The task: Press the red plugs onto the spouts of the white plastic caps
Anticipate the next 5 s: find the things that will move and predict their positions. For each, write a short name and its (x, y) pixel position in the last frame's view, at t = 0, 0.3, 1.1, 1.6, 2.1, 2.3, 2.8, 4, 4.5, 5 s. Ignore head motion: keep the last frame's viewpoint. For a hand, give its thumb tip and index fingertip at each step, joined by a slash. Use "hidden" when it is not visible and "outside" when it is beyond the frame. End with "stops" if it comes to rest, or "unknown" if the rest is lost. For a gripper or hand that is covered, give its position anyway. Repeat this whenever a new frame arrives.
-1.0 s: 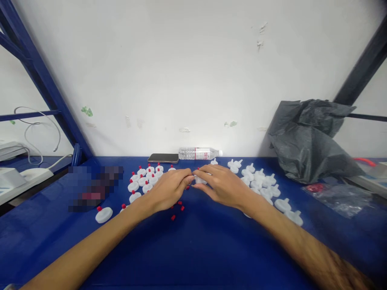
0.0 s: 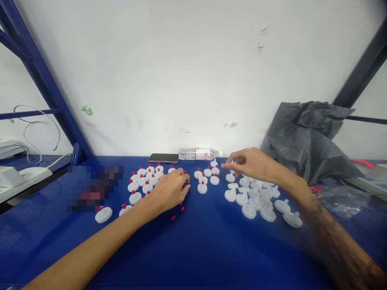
white plastic spout cap: (230, 195) (230, 198) (205, 175) (205, 177) (201, 175) (202, 177) (201, 176) (190, 184) stops
white plastic spout cap: (233, 186) (233, 186) (233, 186) (233, 186) (233, 186) (233, 186) (233, 186) (233, 186) (231, 187) (225, 173)
small red plug: hidden hidden (199, 172) (198, 176) hidden hidden hidden hidden (190, 180) (190, 180)
left hand: (188, 185)/(188, 186) (188, 185)/(188, 187) (197, 176)/(202, 176) (196, 180)/(200, 180) (194, 178)/(194, 182) (193, 177)/(196, 178) (190, 176)/(194, 182) (188, 179)/(184, 185) (178, 178)/(177, 185) (182, 182)/(183, 186)
right hand: (225, 167)/(227, 170) (232, 196)/(232, 197) (203, 177)/(199, 175) (203, 176)/(200, 178) (204, 177)/(199, 178) (204, 178)/(196, 174) (202, 182)/(192, 172) (233, 160)/(225, 158) (232, 188)/(233, 187) (223, 173)/(227, 175)

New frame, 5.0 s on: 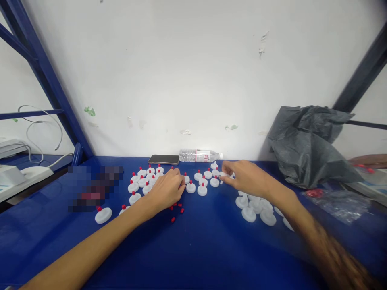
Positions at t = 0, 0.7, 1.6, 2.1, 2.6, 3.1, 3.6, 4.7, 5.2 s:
white plastic spout cap: (226, 175) (219, 171) (202, 176) (201, 175) (202, 174) (199, 177) (198, 179) (213, 192) (213, 192)
small red plug: hidden hidden (195, 174) (194, 174) (195, 174) hidden hidden (214, 186) (214, 186)
left hand: (183, 183)/(183, 188) (184, 181)/(184, 185) (197, 174)/(197, 174) (198, 170)/(195, 173) (199, 172)/(195, 174) (195, 173)/(195, 187) (193, 175)/(192, 193) (169, 179)/(169, 184) (167, 180)/(169, 185)
right hand: (224, 175)/(228, 177) (218, 172)/(223, 172) (204, 181)/(200, 170) (201, 181)/(199, 170) (202, 180)/(199, 169) (201, 183)/(195, 173) (199, 185)/(192, 175) (216, 175)/(220, 182) (228, 179)/(232, 177)

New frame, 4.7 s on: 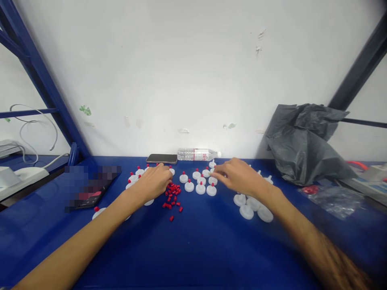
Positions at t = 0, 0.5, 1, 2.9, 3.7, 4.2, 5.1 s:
white plastic spout cap: hidden (228, 179) (224, 169) (227, 162) (220, 178) stops
white plastic spout cap: hidden hidden hidden hidden (231, 171) (231, 172) (200, 179)
small red plug: hidden hidden (180, 171) (220, 161) (221, 173) stops
left hand: (167, 178)/(167, 183) (164, 179)/(167, 184) (175, 175)/(179, 177) unknown
right hand: (213, 173)/(218, 180) (226, 177)/(230, 176) (223, 171)/(221, 165) (222, 162)/(222, 162) (233, 165)/(232, 164) (230, 173)/(231, 171) (198, 184)/(195, 177)

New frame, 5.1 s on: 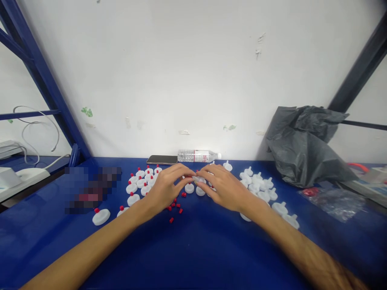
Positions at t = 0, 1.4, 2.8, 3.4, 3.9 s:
white plastic spout cap: (200, 180) (198, 173) (214, 173) stops
white plastic spout cap: hidden hidden (222, 161) (199, 178) (199, 178)
small red plug: (193, 177) (193, 172) (215, 168) stops
left hand: (193, 178)/(196, 177) (190, 173)/(192, 174) (178, 187)/(177, 191) (188, 174)/(188, 176) (193, 172)/(193, 174)
right hand: (198, 185)/(195, 178) (201, 178)/(200, 176) (221, 162)/(217, 160) (200, 185)/(194, 175) (199, 185)/(193, 176)

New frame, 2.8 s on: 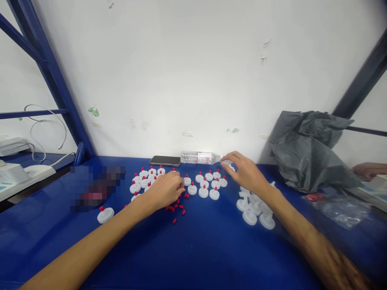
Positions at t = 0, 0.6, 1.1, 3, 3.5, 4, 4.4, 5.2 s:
white plastic spout cap: (226, 164) (203, 179) (203, 180) (224, 175) stops
white plastic spout cap: hidden hidden hidden hidden hidden (233, 174) (232, 170) (205, 183)
small red plug: hidden (191, 176) (195, 175) hidden hidden (225, 170) stops
left hand: (182, 188)/(180, 192) (192, 175)/(192, 178) (198, 173)/(197, 176) (189, 193)/(189, 196) (193, 199)/(191, 199) (188, 193)/(189, 197) (182, 193)/(188, 196) (196, 178)/(197, 175)
right hand: (224, 165)/(221, 162) (204, 187)/(198, 177) (203, 186)/(198, 178) (230, 172)/(221, 169) (228, 169)/(228, 168) (232, 173)/(229, 171) (232, 171)/(230, 164) (204, 189)/(196, 170)

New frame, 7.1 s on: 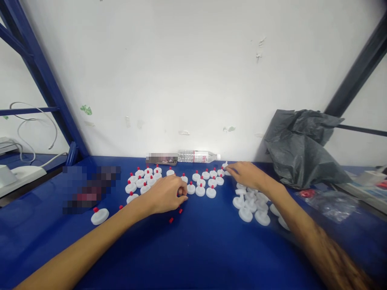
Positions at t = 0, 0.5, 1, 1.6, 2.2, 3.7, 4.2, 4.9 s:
white plastic spout cap: (190, 189) (190, 189) (190, 189) (190, 189) (190, 189) (190, 189) (190, 189) (183, 186)
white plastic spout cap: (226, 166) (227, 161) (228, 156) (197, 179) (196, 177) (193, 187) (195, 176) (192, 186)
left hand: (185, 197)/(184, 198) (190, 184)/(188, 186) (189, 177)/(189, 178) (189, 176)/(194, 175) (189, 176)/(192, 173) (188, 185)/(186, 189) (189, 173)/(188, 178) (180, 181)/(185, 185)

